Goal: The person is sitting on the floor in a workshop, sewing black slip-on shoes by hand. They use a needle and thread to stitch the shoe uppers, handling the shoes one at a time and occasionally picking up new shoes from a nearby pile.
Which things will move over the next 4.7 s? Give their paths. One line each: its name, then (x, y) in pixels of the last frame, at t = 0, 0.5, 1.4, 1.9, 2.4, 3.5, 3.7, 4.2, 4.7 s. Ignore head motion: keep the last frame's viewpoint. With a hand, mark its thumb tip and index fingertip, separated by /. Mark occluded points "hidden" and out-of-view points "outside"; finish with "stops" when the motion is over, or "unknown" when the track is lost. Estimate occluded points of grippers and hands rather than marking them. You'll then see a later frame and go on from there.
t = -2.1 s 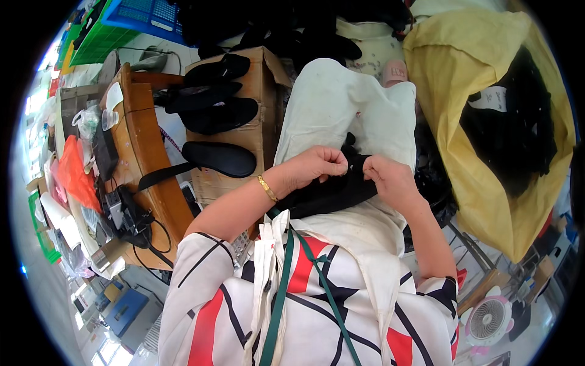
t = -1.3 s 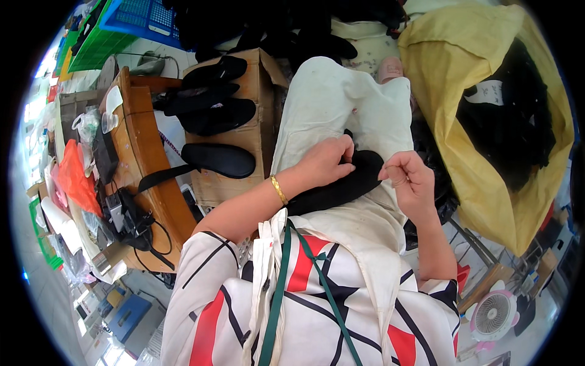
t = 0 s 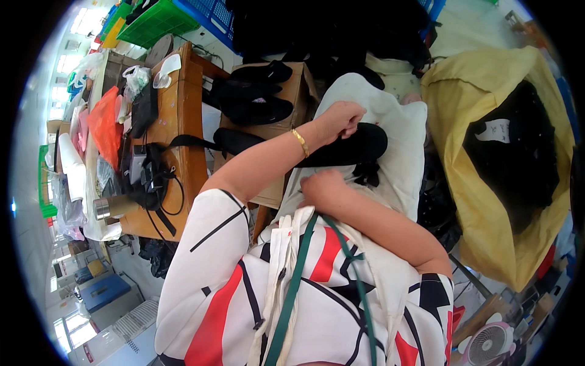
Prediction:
black slip-on shoe: (346, 148) (346, 148) (346, 148) (346, 148) (337, 140) (324, 129) (328, 133) (339, 148) (341, 141)
metal thread snips on a green ribbon: hidden (361, 165) (363, 163) (352, 168) (341, 174) stops
sewing needle with black thread: (353, 123) (345, 125) (350, 132) (353, 145) (389, 132) hidden hidden (376, 120) (379, 120)
left hand: (362, 113)/(347, 121) (341, 127)/(341, 141) (343, 145)/(345, 158) (358, 158)/(361, 160) (353, 160)/(350, 156) (353, 149)/(343, 144) (353, 150)/(341, 148) (348, 135)/(341, 143) (345, 127)/(346, 135)
right hand: (303, 203)/(312, 192) (360, 171)/(367, 162) (361, 166)/(370, 160) (354, 147)/(352, 144) (388, 147)/(389, 137) (361, 123)/(364, 126) (363, 122)/(367, 126) (362, 127)/(367, 131) (375, 127)/(379, 123)

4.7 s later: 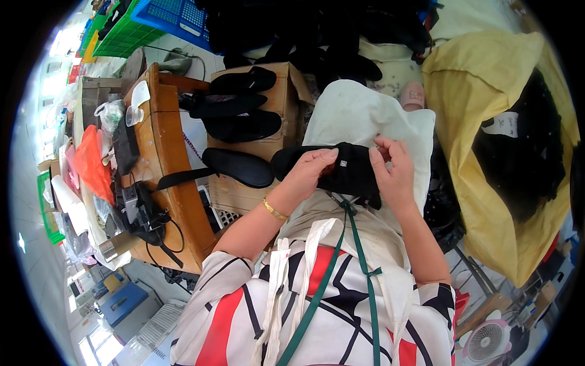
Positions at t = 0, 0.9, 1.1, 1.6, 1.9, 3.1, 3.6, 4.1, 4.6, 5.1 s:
black slip-on shoe: (336, 168) (386, 149) (541, 142) hidden hidden hidden hidden hidden hidden hidden
sewing needle with black thread: (378, 141) hidden hidden (410, 146) (408, 151) (261, 159) (301, 148) (325, 148) (320, 149) (347, 144)
left hand: (340, 153)/(341, 162) (328, 145)/(335, 143) (250, 144)/(254, 149) (274, 207)/(275, 208) (295, 206)/(295, 203) (248, 163)/(243, 189) (282, 140)/(281, 137) (310, 161)/(319, 175) (275, 117)/(285, 124) (335, 133)/(331, 154)
right hand: (374, 151)/(378, 144) (444, 158)/(434, 153) (524, 175)/(513, 156) (423, 147)/(420, 141) (416, 154)/(414, 152) (277, 170)/(271, 154) (316, 147)/(316, 152) (335, 132)/(336, 135) (351, 134)/(347, 130) (362, 126)/(365, 129)

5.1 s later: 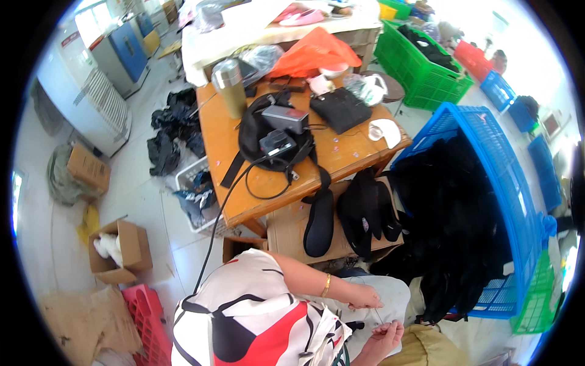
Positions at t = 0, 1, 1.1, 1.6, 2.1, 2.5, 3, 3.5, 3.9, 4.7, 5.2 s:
left hand: (383, 306)/(367, 308) (380, 321)/(375, 322) (380, 321)/(376, 321) (372, 325)/(369, 325) (372, 317)/(374, 319) (373, 320)/(371, 322) (367, 321)/(366, 322) (373, 316)/(372, 319) (376, 315)/(372, 318) (375, 313)/(367, 314) (366, 326)/(360, 326)
right hand: (397, 323)/(394, 324) (389, 317)/(386, 317) (390, 318)/(386, 320) (384, 324)/(381, 325) (382, 319)/(380, 319) (383, 322)/(379, 322) (381, 321)/(377, 321) (379, 322)/(376, 321) (381, 323)/(380, 322) (377, 323)/(374, 324) (391, 328)/(387, 330)

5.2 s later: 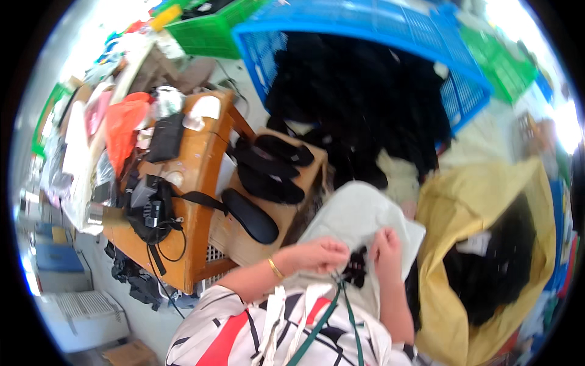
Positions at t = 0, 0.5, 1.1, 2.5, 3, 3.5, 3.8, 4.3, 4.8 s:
sewing needle with black thread: (362, 242) (351, 241) (324, 244) (338, 242) (339, 245) (341, 245) stops
left hand: (347, 258)/(345, 262) (339, 226)/(340, 238) (330, 267)/(328, 263) (335, 225)/(336, 231) (337, 232)/(336, 236) (339, 232)/(337, 236) (338, 229)/(339, 233) (339, 234)/(341, 238) (343, 234)/(343, 241)
right hand: (379, 231)/(378, 237) (357, 242)/(357, 246) (330, 243)/(327, 246) (342, 250)/(343, 253) (345, 249)/(345, 247) (345, 249)/(348, 247) (345, 246)/(344, 244) (343, 246)/(344, 250) (351, 242)/(346, 245)

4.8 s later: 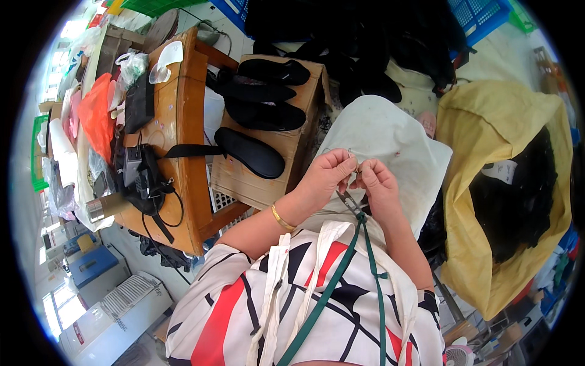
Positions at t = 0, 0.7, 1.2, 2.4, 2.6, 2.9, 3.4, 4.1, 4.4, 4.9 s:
sewing needle with black thread: (356, 169) (315, 165) (300, 138) (337, 145) (365, 149) (394, 151) (424, 133) (423, 145) (425, 145) (427, 175)
left hand: (354, 159)/(355, 167) (303, 131)/(307, 136) (248, 143)/(249, 148) (240, 172)/(243, 175) (207, 158)/(213, 165) (242, 138)/(242, 143) (326, 174)/(322, 186) (312, 152)/(310, 156) (326, 143)/(323, 150) (335, 167)/(332, 171)
right hand: (366, 167)/(360, 172) (318, 210)/(320, 208) (340, 132)/(341, 130) (392, 126)/(393, 132) (446, 102)/(446, 107) (527, 87)/(524, 82) (549, 74)/(542, 67) (557, 156)/(557, 168) (564, 183)/(562, 188) (561, 212)/(559, 213)

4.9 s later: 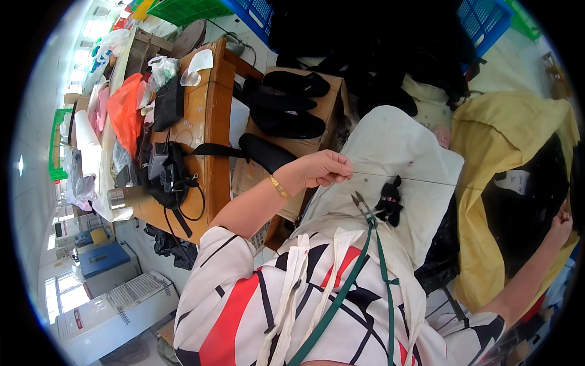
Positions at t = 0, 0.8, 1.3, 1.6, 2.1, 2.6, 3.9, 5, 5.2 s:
sewing needle with black thread: (439, 182) (400, 173) (367, 176) (377, 174) (378, 172) (385, 161) (377, 175) (411, 168) (406, 162)
left hand: (350, 171)/(347, 174) (366, 180)/(362, 184) (343, 187)/(343, 184) (368, 178)/(371, 173) (369, 185)/(368, 183) (371, 173)/(368, 172) (368, 182)/(367, 184) (404, 168)/(403, 157) (400, 158)/(396, 162)
right hand: (572, 217)/(569, 218) (434, 180)/(434, 167) (382, 178)/(385, 180) (382, 176)/(385, 178) (385, 170)/(387, 172) (359, 216)/(368, 212) (370, 189)/(373, 168) (417, 173)/(416, 173) (410, 168)/(411, 169)

